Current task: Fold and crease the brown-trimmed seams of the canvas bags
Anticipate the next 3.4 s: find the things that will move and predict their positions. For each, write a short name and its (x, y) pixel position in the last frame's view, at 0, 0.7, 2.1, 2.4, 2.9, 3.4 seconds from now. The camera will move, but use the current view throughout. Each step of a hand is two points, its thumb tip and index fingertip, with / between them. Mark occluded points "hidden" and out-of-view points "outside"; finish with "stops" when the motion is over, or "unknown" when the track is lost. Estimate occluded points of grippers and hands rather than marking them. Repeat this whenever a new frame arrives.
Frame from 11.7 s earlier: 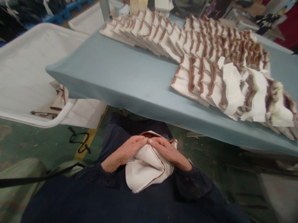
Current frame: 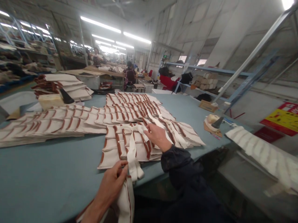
cream canvas bag with brown trim: (122, 199) (129, 188) outside outside outside outside
bunch of white fabric strips: (132, 156) (132, 150) (123, 165) stops
single white fabric strip: (141, 131) (135, 126) (98, 146) (52, 191) (77, 205) (73, 201)
left hand: (128, 167)/(129, 166) (128, 169)/(130, 162) (112, 180)/(119, 174) outside outside outside
right hand: (145, 131)/(147, 129) (137, 127)/(138, 123) (92, 144)/(104, 155) (35, 187)/(54, 198) (70, 194)/(70, 201) (74, 191)/(65, 200)

